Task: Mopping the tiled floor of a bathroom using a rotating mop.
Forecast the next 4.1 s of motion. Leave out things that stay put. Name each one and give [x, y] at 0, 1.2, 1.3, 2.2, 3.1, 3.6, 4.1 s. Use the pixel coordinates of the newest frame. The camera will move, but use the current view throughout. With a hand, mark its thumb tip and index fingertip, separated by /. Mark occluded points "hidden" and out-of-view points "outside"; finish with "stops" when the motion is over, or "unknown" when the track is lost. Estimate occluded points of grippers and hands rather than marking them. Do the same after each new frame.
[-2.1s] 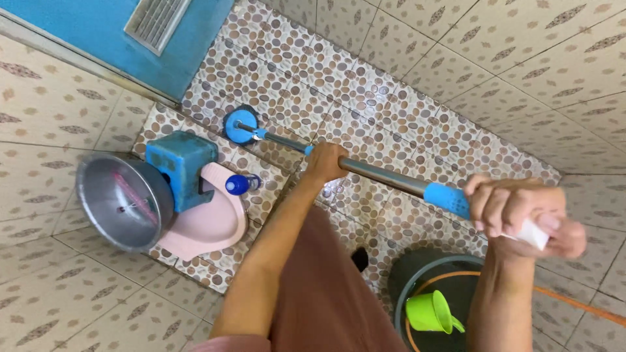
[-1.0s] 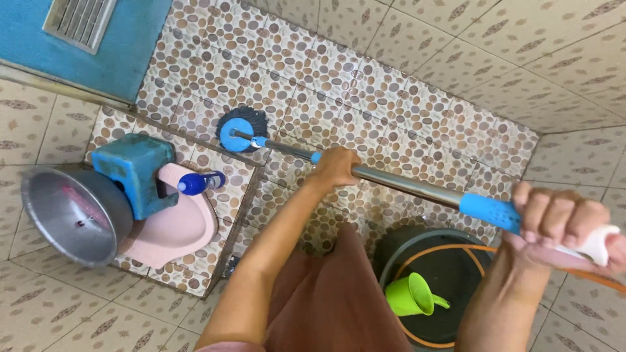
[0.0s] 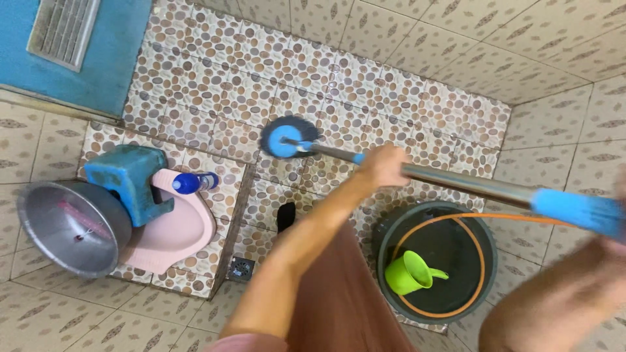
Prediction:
blue spin mop with metal handle: [415, 172] [440, 166] [417, 160] [465, 110] [402, 87] [512, 95] [525, 99]
left hand: [403, 180]/[401, 175] [423, 170]/[420, 168] [404, 168]/[400, 164] [451, 126]/[442, 121] [377, 101]/[372, 101] [498, 112]/[489, 106] [510, 107]/[505, 102]

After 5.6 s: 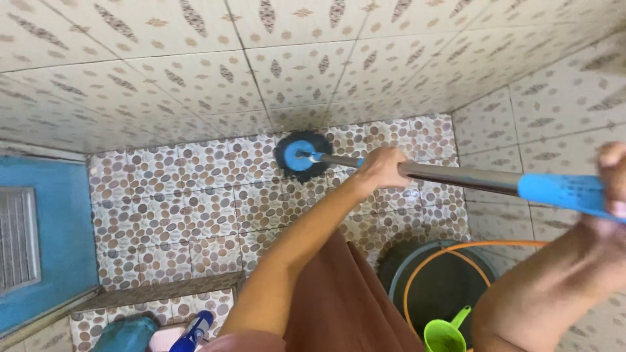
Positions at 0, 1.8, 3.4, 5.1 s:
blue spin mop with metal handle: [413, 170] [394, 160] [398, 177] [396, 185]
left hand: [405, 182]/[402, 176] [386, 170]/[382, 166] [391, 185]/[386, 181] [391, 192]/[392, 180]
right hand: outside outside/[596, 180] [600, 218]/[600, 230] outside/[598, 197]

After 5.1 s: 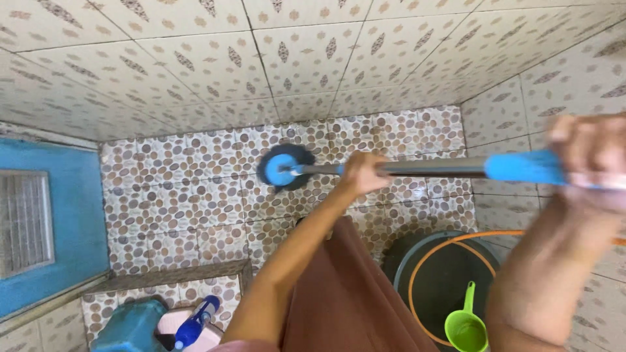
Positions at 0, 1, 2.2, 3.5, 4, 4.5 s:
blue spin mop with metal handle: [391, 169] [471, 189] [355, 185] [311, 198] [464, 182] [399, 214]
left hand: [388, 179]/[389, 167] [464, 196]/[464, 187] [357, 187]/[354, 183] [314, 199]/[310, 199] [459, 192]/[455, 186] [399, 215]/[395, 204]
right hand: outside/[587, 168] outside [593, 182]/[520, 182] [463, 174]/[422, 193] unknown

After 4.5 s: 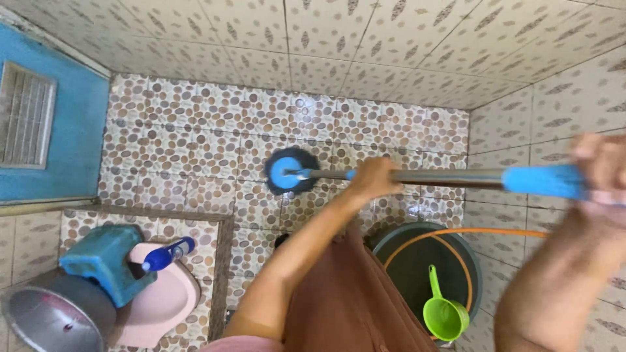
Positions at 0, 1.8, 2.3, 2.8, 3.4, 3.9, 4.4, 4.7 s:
blue spin mop with metal handle: [405, 177] [287, 176] [415, 189] [425, 200] [347, 202] [486, 221] [409, 214] [344, 205]
left hand: [403, 189]/[401, 179] [298, 182]/[296, 180] [411, 196]/[408, 193] [416, 205]/[415, 203] [344, 200]/[341, 198] [476, 227]/[478, 220] [403, 222]/[403, 217] [338, 205]/[332, 203]
right hand: outside/[618, 191] [427, 154]/[389, 176] unknown

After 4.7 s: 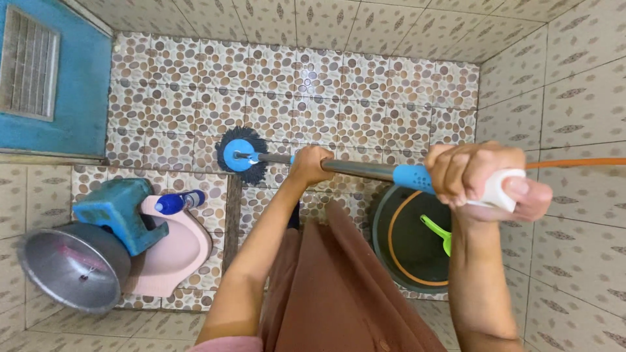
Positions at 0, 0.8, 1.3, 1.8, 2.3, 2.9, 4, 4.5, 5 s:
blue spin mop with metal handle: [336, 166] [477, 183] [343, 168] [388, 159] [450, 147] [331, 106] [550, 86] [483, 84] [459, 80]
left hand: [334, 173]/[328, 171] [465, 190]/[469, 184] [342, 176]/[340, 170] [391, 163]/[378, 163] [438, 159]/[438, 155] [334, 131]/[333, 121] [511, 115]/[514, 109] [458, 119]/[452, 107] [429, 113]/[430, 108]

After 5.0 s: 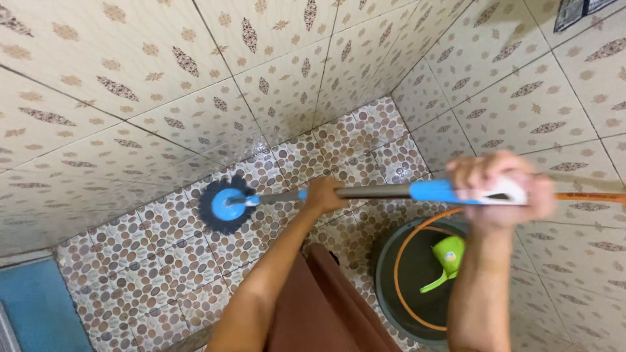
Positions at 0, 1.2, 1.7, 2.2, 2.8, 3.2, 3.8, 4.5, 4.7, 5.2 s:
blue spin mop with metal handle: [349, 193] [336, 175] [436, 171] [430, 175] [327, 181] [425, 197] [466, 223] [388, 265] [447, 290] [507, 310]
left hand: [347, 203]/[345, 197] [336, 186]/[336, 178] [424, 179]/[425, 173] [421, 182]/[425, 172] [327, 186]/[324, 180] [423, 201]/[414, 197] [464, 228]/[457, 221] [372, 263]/[367, 249] [427, 274]/[419, 272] [476, 290]/[480, 276]
right hand: [547, 178]/[487, 189] [516, 152]/[470, 177] outside outside/[618, 248] [484, 158]/[447, 181] outside/[613, 237] unknown

